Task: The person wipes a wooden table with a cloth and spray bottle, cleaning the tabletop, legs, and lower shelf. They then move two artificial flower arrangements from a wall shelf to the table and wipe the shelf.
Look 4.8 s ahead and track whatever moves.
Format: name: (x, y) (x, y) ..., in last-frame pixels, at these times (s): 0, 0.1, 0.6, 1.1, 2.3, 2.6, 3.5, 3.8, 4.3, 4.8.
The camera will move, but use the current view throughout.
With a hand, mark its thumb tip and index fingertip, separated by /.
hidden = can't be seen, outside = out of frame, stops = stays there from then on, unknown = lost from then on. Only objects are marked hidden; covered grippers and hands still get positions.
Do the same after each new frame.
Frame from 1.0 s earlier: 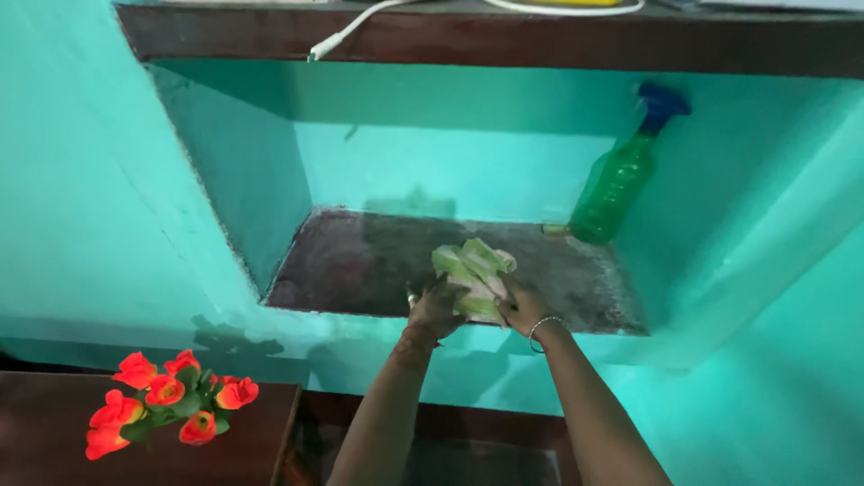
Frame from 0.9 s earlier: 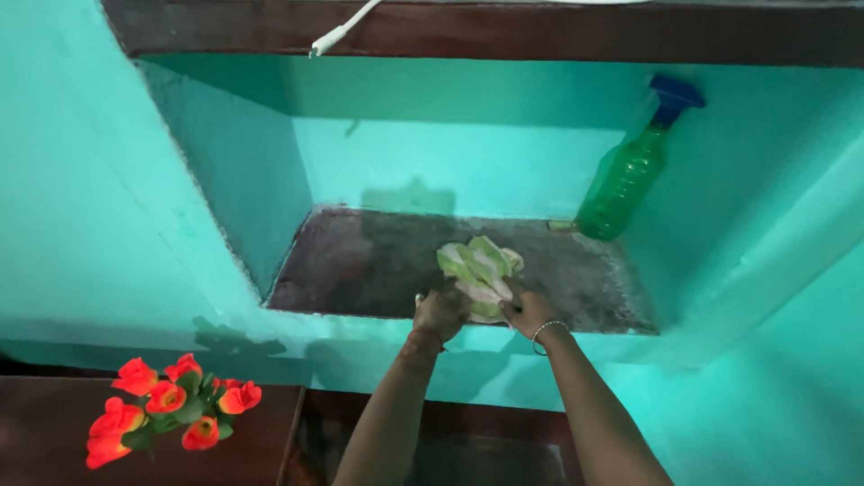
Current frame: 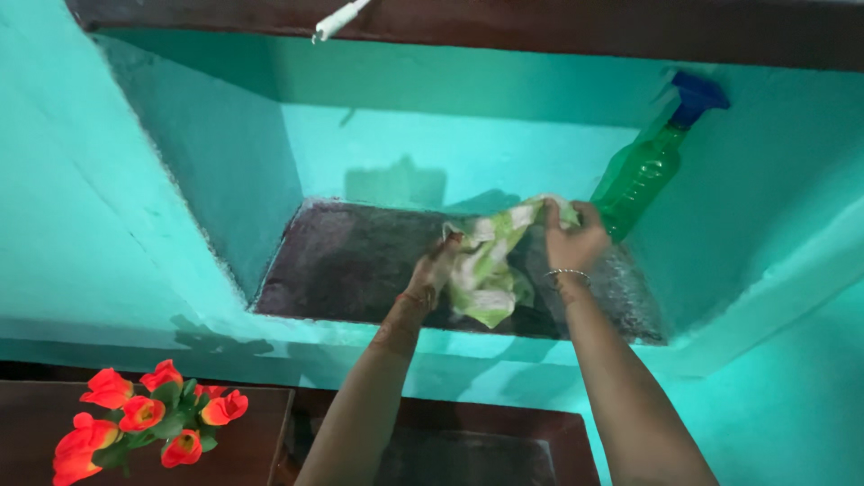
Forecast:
green and white striped cloth: (489, 263) (499, 253) (457, 266) (467, 278) (467, 275) (464, 270) (461, 273) (465, 277) (471, 221) (486, 272)
left hand: (456, 236)/(464, 244) (451, 233)/(476, 242) (406, 276)/(388, 250) (403, 279)/(397, 284) (537, 291)/(542, 265) (505, 273)/(497, 265) (421, 279)/(415, 260) (433, 274)/(431, 255) (439, 242)/(435, 224) (452, 263)/(446, 260)
right hand: (549, 201)/(569, 202) (535, 189)/(553, 180) (507, 272)/(535, 251) (520, 271)/(527, 264) (556, 244)/(558, 253) (566, 225)/(565, 228) (484, 280)/(528, 262) (505, 267)/(511, 250) (517, 237)/(517, 212) (515, 274)/(524, 276)

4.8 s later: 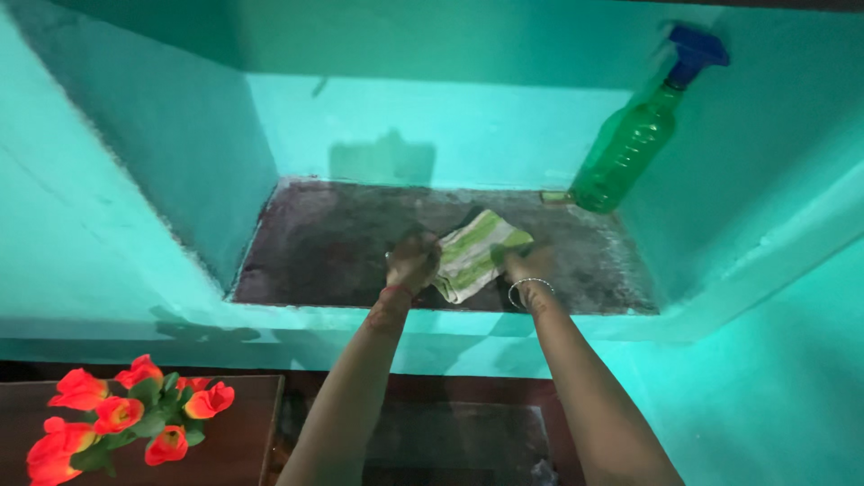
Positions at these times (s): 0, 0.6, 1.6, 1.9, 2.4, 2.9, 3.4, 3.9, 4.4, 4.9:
green and white striped cloth: (475, 254) (477, 253) (496, 293) (507, 260) (529, 201) stops
left hand: (439, 246)/(433, 243) (462, 239)/(458, 238) (466, 289)/(462, 280) (470, 251)/(461, 232) (494, 210)/(492, 180) (510, 240)/(496, 208) (514, 254)/(496, 217) (501, 284)/(488, 258) (488, 313)/(470, 285) (410, 340)/(389, 299)
right hand: (505, 254)/(515, 255) (497, 260)/(504, 229) (534, 273)/(542, 255) (546, 255)/(546, 258) (563, 223)/(563, 187) (537, 242)/(548, 215) (531, 251)/(549, 221) (533, 278)/(547, 250) (527, 305)/(540, 279) (479, 320)/(495, 289)

